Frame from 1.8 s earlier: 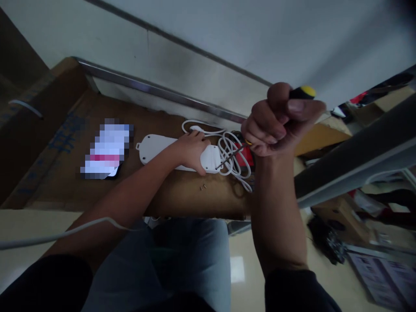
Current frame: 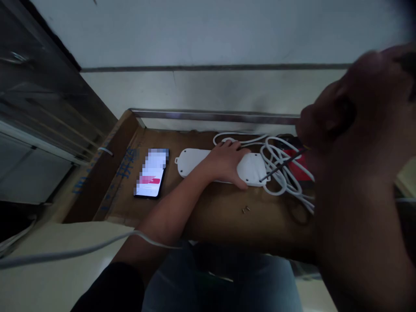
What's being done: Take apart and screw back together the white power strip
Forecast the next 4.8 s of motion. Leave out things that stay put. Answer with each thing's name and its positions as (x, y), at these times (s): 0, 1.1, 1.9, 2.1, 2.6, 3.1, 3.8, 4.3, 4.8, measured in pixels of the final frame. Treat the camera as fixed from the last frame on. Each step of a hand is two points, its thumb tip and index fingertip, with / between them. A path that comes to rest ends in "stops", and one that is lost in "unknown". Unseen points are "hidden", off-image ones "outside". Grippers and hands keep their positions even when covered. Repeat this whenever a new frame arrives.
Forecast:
black and yellow screwdriver: (328, 128) outside (343, 132) (322, 136) (318, 137) (347, 125) (350, 124) (356, 124) (367, 121)
small metal screw: (248, 209) (248, 209) (248, 209) (248, 209) (247, 207) (246, 191) (243, 174) stops
left hand: (243, 189)/(250, 154) (246, 184)/(255, 150) (247, 189)/(258, 156) (251, 190)/(258, 161) (261, 168)/(254, 164) (247, 162)/(258, 159) (247, 179)/(252, 177) (255, 180)/(248, 178) (255, 182)/(248, 178)
right hand: (337, 69)/(350, 96) (378, 89)/(366, 120) (408, 58)/(332, 121) (366, 74)/(307, 126) (365, 70)/(302, 126) (398, 64)/(376, 100) outside/(381, 99) outside/(388, 97) outside/(392, 98)

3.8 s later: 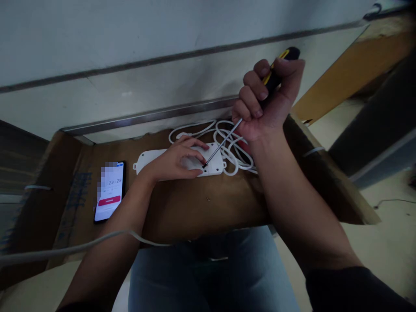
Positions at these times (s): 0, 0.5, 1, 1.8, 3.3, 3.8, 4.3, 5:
black and yellow screwdriver: (257, 102) (258, 102) (263, 98) (262, 97) (267, 93) (263, 95) (231, 102) (144, 123)
small metal screw: (203, 166) (204, 166) (205, 166) (207, 169) (208, 166) (206, 170) (200, 172) (190, 175)
left hand: (201, 172)/(205, 168) (208, 171)/(203, 169) (208, 172)/(204, 170) (205, 169)/(206, 170) (209, 165)/(207, 165) (206, 160)/(207, 163) (208, 183)/(213, 155) (197, 180)/(203, 155)
right hand: (286, 41)/(269, 76) (287, 47)/(271, 74) (283, 48)/(273, 75) (298, 9)/(263, 76) outside/(274, 70) outside/(265, 74) unknown

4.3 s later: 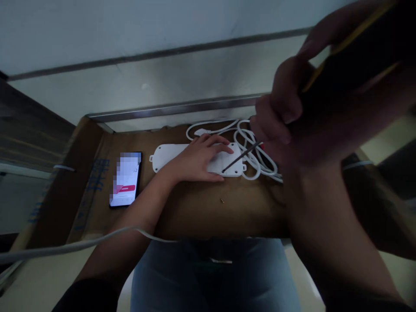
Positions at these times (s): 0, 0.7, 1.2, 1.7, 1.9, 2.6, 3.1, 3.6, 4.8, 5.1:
black and yellow screwdriver: (283, 96) (193, 110) (213, 127) (235, 109) (234, 106) (239, 107) (243, 100) (242, 108) (245, 111) (251, 112)
small metal screw: (209, 175) (160, 190) (168, 193) (191, 183) (194, 181) (205, 178) (207, 176) (211, 174) (209, 178) hidden
left hand: (224, 183)/(232, 155) (212, 179)/(222, 154) (224, 172)/(222, 165) (227, 170)/(224, 161) (231, 168)/(219, 160) (231, 156)/(225, 159) (233, 157)/(222, 155) (234, 164)/(222, 154) (237, 159)/(220, 154) (228, 179)/(227, 154)

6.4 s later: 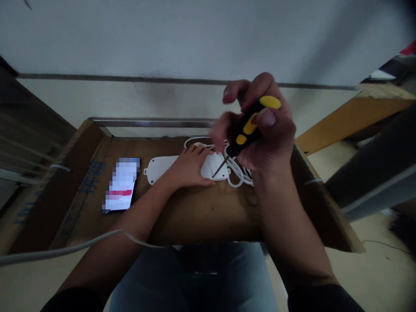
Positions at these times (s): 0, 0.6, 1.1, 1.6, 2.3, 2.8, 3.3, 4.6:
black and yellow screwdriver: (244, 135) (240, 132) (244, 141) (254, 140) (265, 139) (270, 145) (233, 156) (270, 134)
small metal screw: (214, 208) (214, 208) (214, 208) (214, 208) (214, 208) (214, 208) (214, 208) (220, 190)
left hand: (215, 184)/(214, 154) (215, 184)/(214, 153) (215, 187)/(217, 154) (216, 187)/(218, 154) (217, 188)/(218, 156) (209, 188)/(219, 155) (212, 190)/(220, 164) (220, 198)/(217, 194)
right hand: (250, 107)/(249, 106) (216, 128)/(225, 112) (230, 116)/(241, 117) unknown

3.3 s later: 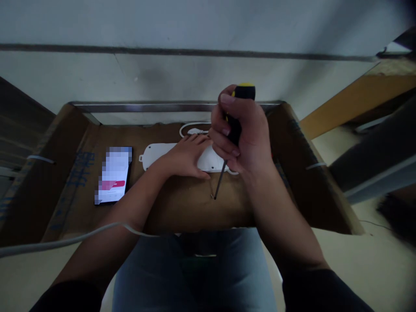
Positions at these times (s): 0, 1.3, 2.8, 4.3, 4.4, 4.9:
black and yellow screwdriver: (232, 137) (274, 114) (303, 107) (274, 84) (280, 81) (255, 82)
small metal screw: (211, 198) (217, 178) (215, 143) (208, 143) stops
left hand: (209, 178)/(218, 151) (218, 186)/(215, 182) (212, 155)/(210, 142) stops
right hand: (218, 91)/(231, 110) (296, 58)/(283, 84) (388, 65)/(312, 97) (334, 15)/(307, 42) (345, 11)/(313, 41) (314, 7)/(275, 38)

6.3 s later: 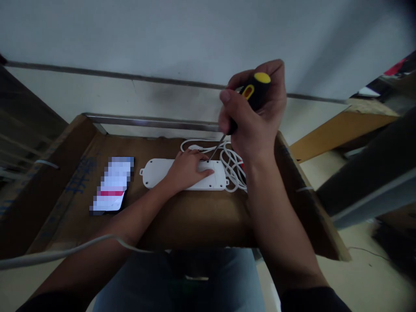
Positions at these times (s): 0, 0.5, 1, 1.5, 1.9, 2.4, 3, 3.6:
black and yellow screwdriver: (238, 117) (238, 117) (240, 114) (233, 110) (234, 111) (231, 112) (237, 111) (230, 113)
left hand: (212, 171)/(209, 160) (212, 170)/(209, 160) (212, 167)/(209, 159) (210, 159)/(209, 161) (213, 159)/(209, 156) (213, 159)/(211, 154) (210, 157)/(209, 156) (212, 155)/(209, 155)
right hand: (224, 89)/(254, 87) (249, 77)/(246, 76) (271, 74)/(251, 68) (259, 80)/(238, 73) (252, 82)/(246, 69) (239, 84)/(240, 81) (219, 91)/(248, 94) (242, 95)/(236, 86)

